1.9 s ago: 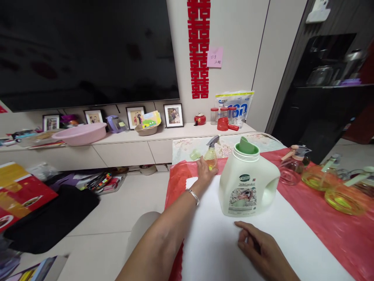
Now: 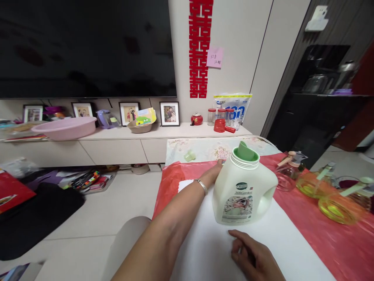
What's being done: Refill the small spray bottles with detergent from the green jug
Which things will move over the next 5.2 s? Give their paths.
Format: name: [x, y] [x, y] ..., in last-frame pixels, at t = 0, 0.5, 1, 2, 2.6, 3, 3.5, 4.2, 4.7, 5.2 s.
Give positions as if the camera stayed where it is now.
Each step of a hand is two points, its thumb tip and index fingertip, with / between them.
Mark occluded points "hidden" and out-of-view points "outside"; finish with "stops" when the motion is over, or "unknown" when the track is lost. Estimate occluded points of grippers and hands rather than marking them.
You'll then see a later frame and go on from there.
yellow spray bottle: [340, 208] [340, 208] [340, 208] [340, 208] [340, 208] [345, 208] [332, 228] outside outside outside
grey spray head with green trigger: [359, 187] [359, 187] [359, 187] [359, 187] [359, 187] [362, 187] [345, 197] [303, 224] [302, 261] [286, 250]
right hand: [233, 252]/[226, 235] [233, 250]/[228, 235] [233, 249]/[228, 235] [235, 253]/[228, 235] [353, 215]/outside [323, 201]/[370, 198] unknown

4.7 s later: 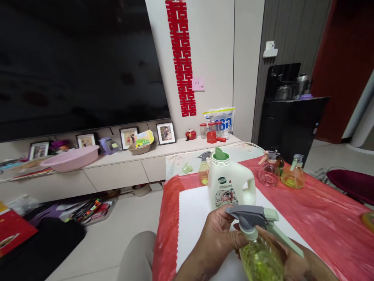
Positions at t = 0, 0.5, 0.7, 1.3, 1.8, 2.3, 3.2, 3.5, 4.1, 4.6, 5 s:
yellow spray bottle: [261, 260] [259, 258] [257, 254] [255, 248] [253, 243] [260, 242] [264, 154] [252, 151] [245, 148] [243, 147] [242, 145]
grey spray head with green trigger: [251, 216] [244, 213] [235, 213] [232, 212] [230, 207] [171, 183] [193, 189] stops
left hand: [256, 242]/[251, 219] [253, 241]/[251, 221] [258, 250]/[240, 215] [254, 239]/[240, 215] [243, 234]/[240, 208] [177, 185]/[177, 177] [196, 193]/[197, 188] stops
right hand: outside/[232, 237] outside/[229, 237] outside/[231, 232] [272, 274]/[234, 219] [272, 279]/[230, 220] [290, 272]/[243, 216] [260, 166]/[259, 138] [253, 162]/[247, 136] [248, 158]/[238, 135] [249, 156]/[236, 134] [251, 153]/[235, 133]

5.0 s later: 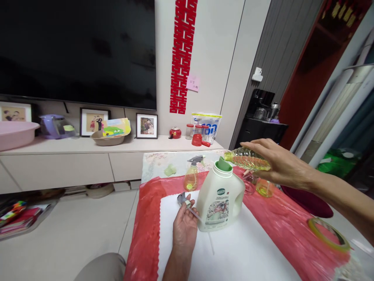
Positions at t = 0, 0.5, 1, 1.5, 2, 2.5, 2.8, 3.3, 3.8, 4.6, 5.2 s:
right hand: [253, 168]/[241, 145] [255, 165]/[241, 145] [256, 164]/[242, 143] [256, 163]/[243, 142] [259, 161]/[244, 141] [259, 160]/[244, 141] [260, 160]/[243, 141] [261, 158]/[243, 139] [260, 157]/[242, 139] [261, 154]/[240, 140] [259, 153]/[236, 142]

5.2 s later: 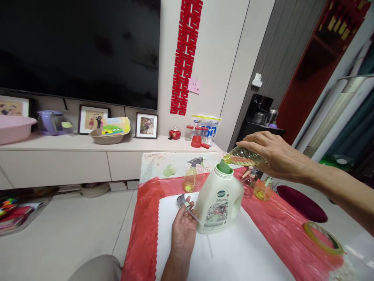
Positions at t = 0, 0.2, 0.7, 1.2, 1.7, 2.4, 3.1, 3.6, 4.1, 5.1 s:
yellow spray bottle: [245, 157] [244, 157] [242, 157] [246, 161] [246, 232] [242, 244] [246, 263] [237, 260] [222, 253] [215, 247]
grey spray head with green trigger: [183, 202] [183, 202] [183, 202] [181, 203] [172, 199] [164, 198] [201, 219] [192, 225] [179, 224] [173, 218]
left hand: [185, 206]/[186, 198] [185, 206]/[186, 198] [186, 205]/[186, 197] [185, 205]/[185, 199] [176, 201]/[176, 196] [169, 199]/[167, 189] [220, 235]/[215, 213] [210, 242]/[208, 223] [195, 228]/[191, 219] [186, 222]/[184, 213]
right hand: [259, 157]/[237, 145] [258, 156]/[236, 146] [258, 154]/[233, 147] [254, 165]/[240, 149] [250, 254]/[245, 204] [243, 262]/[239, 219] [244, 278]/[242, 228] [241, 276]/[235, 230] [236, 257]/[231, 215] [231, 257]/[224, 216]

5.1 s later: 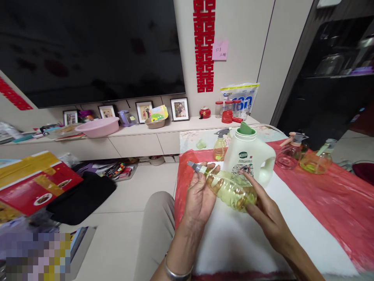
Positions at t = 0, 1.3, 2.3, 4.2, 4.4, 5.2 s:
yellow spray bottle: [232, 190] [210, 156] [218, 159] stops
grey spray head with green trigger: [198, 168] [205, 135] [217, 141] stops
pink spray bottle: [289, 156] [289, 156] [289, 156] [290, 155] [299, 161] [281, 208]
grey spray head with pink trigger: [297, 138] [297, 138] [297, 138] [301, 137] [325, 138] [289, 155]
left hand: [206, 169]/[205, 165] [213, 142]/[210, 138] [214, 156]/[208, 154] [217, 175]/[212, 166] [216, 173]/[211, 164] [257, 176]/[257, 168]
right hand: [246, 199]/[244, 173] [297, 192]/[294, 182] [303, 196]/[303, 185] [280, 155]/[297, 151] [294, 162]/[312, 153] [305, 214]/[261, 181]

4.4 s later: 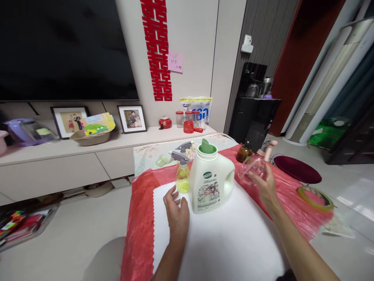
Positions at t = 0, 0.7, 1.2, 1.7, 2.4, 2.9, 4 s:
pink spray bottle: [254, 169] [250, 233] outside [251, 280] [242, 243] hidden [246, 147]
grey spray head with pink trigger: [267, 148] [246, 173] [230, 205] [231, 215] [138, 177] [172, 191] [174, 192]
left hand: [183, 197]/[176, 187] [227, 206]/[225, 192] [255, 244]/[242, 213] [250, 248]/[238, 216] [142, 189]/[149, 175] [177, 192]/[178, 188] [180, 193]/[183, 193]
right hand: [249, 170]/[259, 159] [273, 235]/[230, 200] [275, 273]/[223, 231] [276, 280]/[222, 229] [266, 255]/[223, 208] unknown

